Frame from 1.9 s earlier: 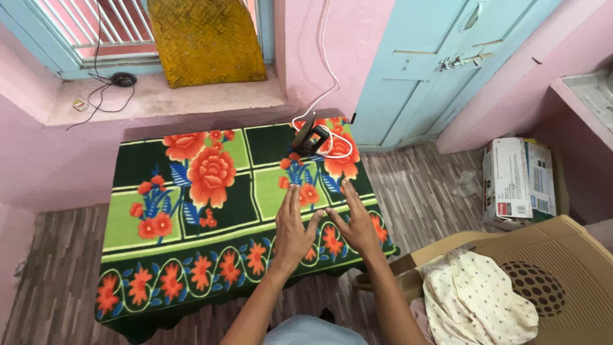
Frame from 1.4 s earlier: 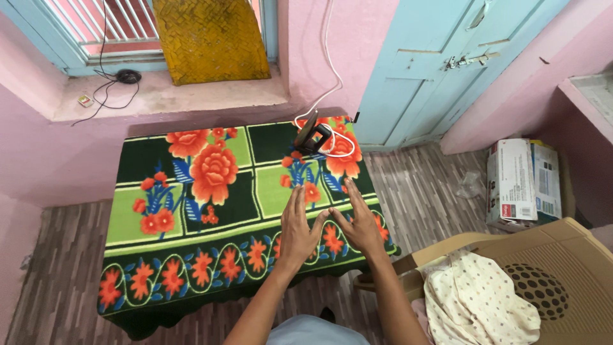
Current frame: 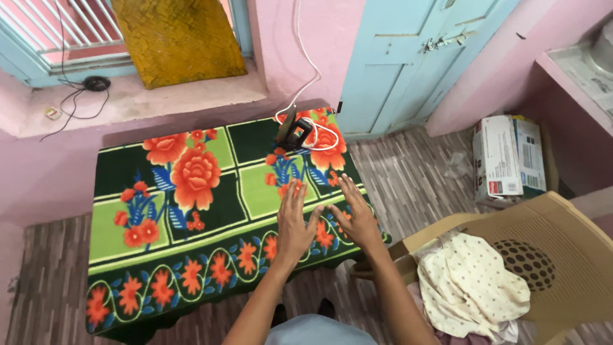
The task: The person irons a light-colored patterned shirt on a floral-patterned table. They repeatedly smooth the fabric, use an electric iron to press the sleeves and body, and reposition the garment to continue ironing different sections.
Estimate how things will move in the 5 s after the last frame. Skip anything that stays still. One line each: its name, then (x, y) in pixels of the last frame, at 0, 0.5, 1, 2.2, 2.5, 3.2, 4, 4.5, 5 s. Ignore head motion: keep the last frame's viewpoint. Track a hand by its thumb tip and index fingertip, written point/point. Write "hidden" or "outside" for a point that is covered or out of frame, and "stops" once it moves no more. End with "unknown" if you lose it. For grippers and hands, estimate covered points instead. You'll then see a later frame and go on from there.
cream patterned shirt: (469, 285) (469, 285) (469, 285) (469, 285) (469, 285) (461, 290) (501, 280) (403, 251) (298, 247)
left hand: (322, 207)/(303, 184) (316, 224)/(300, 197) (366, 263)/(359, 228) (506, 302)/(493, 272) (489, 298)/(474, 274) (467, 302)/(446, 290) (512, 273)/(498, 264) (374, 230)/(365, 220) (233, 253)/(227, 242)
right hand: (329, 207)/(340, 177) (323, 228)/(343, 199) (373, 267)/(402, 249) (516, 302)/(532, 291) (495, 303)/(506, 293) (460, 319)/(465, 306) (492, 305)/(516, 287) (442, 254)/(438, 249) (329, 212)/(329, 207)

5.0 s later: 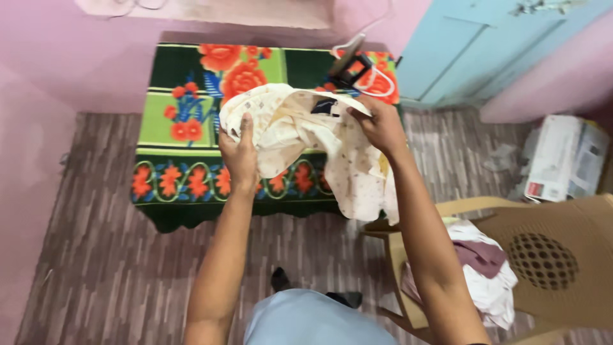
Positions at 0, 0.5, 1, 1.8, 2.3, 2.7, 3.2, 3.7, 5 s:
cream patterned shirt: (311, 134) (273, 142) (276, 162) (228, 123) (236, 132) (250, 128) (260, 132) (259, 128) (231, 136)
left hand: (247, 114)/(242, 104) (200, 116)/(190, 113) (244, 170)/(209, 143) (208, 120)/(183, 111) (262, 151)/(257, 157) (259, 151)/(247, 153) (289, 163)/(284, 163) (290, 149)/(279, 150) (258, 149)/(267, 135)
right hand: (352, 111)/(353, 107) (295, 94)/(291, 86) (307, 167)/(320, 129) (249, 112)/(258, 100) (273, 168)/(288, 155) (324, 126)/(332, 121) (308, 183)/(331, 172) (360, 148)/(360, 148) (364, 157)/(362, 153)

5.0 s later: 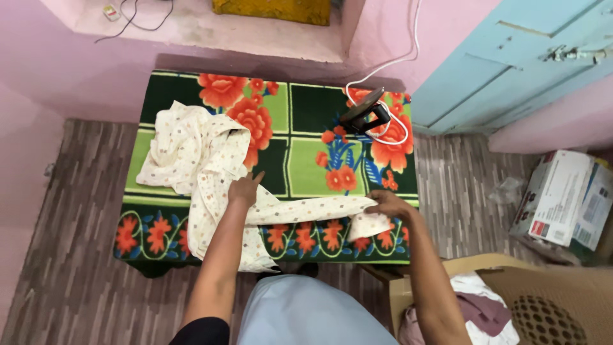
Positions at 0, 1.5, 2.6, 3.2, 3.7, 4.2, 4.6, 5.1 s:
cream patterned shirt: (218, 177) (231, 168) (238, 182) (240, 179) (236, 182) (238, 182) (241, 182) (243, 183)
left hand: (249, 193)/(260, 175) (252, 209)/(239, 168) (281, 208)/(275, 186) (289, 215)/(311, 191) (299, 211)/(311, 189) (307, 211)/(306, 183) (320, 210)/(323, 186) (328, 211)/(326, 183)
right hand: (367, 212)/(365, 204) (387, 204)/(392, 203) (397, 213)/(397, 204) (395, 213)/(394, 204) (383, 202)/(384, 171) (394, 183)/(396, 175) (359, 203)/(363, 199) (359, 201)/(360, 183)

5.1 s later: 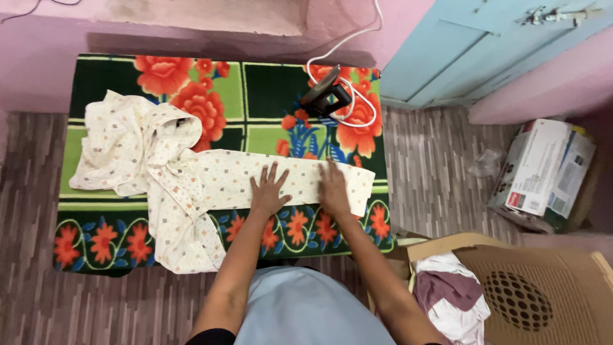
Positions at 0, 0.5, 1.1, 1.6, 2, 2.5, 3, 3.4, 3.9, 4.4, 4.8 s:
cream patterned shirt: (194, 174) (180, 173) (168, 174) (175, 172) (182, 176) (182, 176) (182, 176) (182, 176) (182, 176) (182, 176) (170, 180)
black electric iron with white cord: (326, 94) (326, 94) (326, 94) (326, 94) (326, 94) (326, 94) (317, 105) (312, 99) (265, 167) (207, 185) (199, 186)
left hand: (290, 198)/(286, 169) (241, 185)/(224, 160) (221, 173)/(203, 146) (224, 176)/(200, 146) (242, 178)/(222, 147) (251, 184)/(236, 158) (254, 173)/(237, 149) (248, 179)/(233, 151) (204, 189)/(193, 160) (176, 200)/(151, 152) (160, 171)/(142, 155)
right hand: (322, 187)/(322, 167) (351, 185)/(366, 166) (311, 178)/(327, 157) (280, 191)/(298, 171) (305, 177)/(323, 165) (328, 111)/(345, 99) (328, 108)/(336, 105) (317, 100)/(328, 100) (257, 157)/(270, 151) (196, 177)/(211, 170) (187, 175)/(204, 169)

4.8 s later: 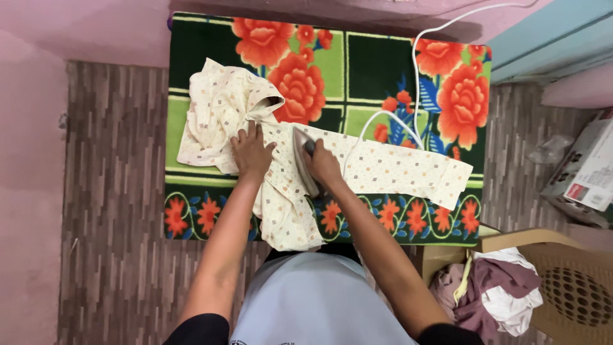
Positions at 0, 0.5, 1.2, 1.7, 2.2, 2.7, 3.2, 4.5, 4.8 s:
black electric iron with white cord: (307, 161) (308, 143) (319, 145) (328, 155) (316, 172) (323, 170) (341, 157) (376, 163) (367, 160)
left hand: (277, 143)/(258, 123) (276, 142)/(253, 122) (300, 170)/(294, 138) (291, 182)/(283, 131) (286, 188)/(278, 129) (285, 187)/(277, 129) (315, 162)/(300, 128) (297, 160)/(273, 126) (298, 183)/(277, 125)
right hand: (304, 151)/(318, 145) (303, 129)/(317, 123) (315, 133)/(329, 127) (326, 146)/(340, 142) (313, 165)/(327, 158) (321, 163)/(335, 156) (341, 147)/(355, 145) (376, 149)/(389, 152) (367, 147)/(379, 148)

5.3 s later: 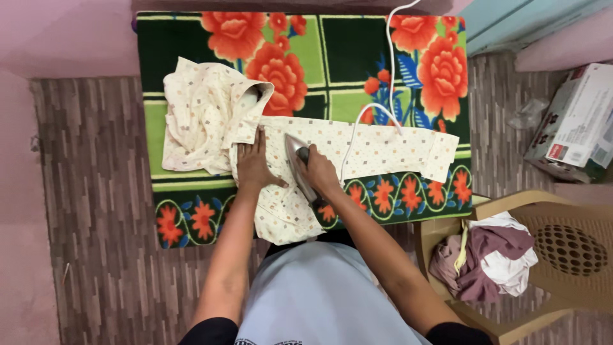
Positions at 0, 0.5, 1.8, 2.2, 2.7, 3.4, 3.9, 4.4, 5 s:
black electric iron with white cord: (301, 167) (302, 163) (367, 164) (378, 145) (392, 148) (406, 150) (417, 152) (392, 149) (387, 149)
right hand: (297, 158)/(310, 154) (299, 154)/(311, 148) (366, 154)/(380, 155) (380, 133)/(395, 131) (395, 134)/(409, 134) (413, 134)/(425, 138) (421, 133)/(435, 137) (389, 151)/(389, 140) (386, 153)/(384, 144)

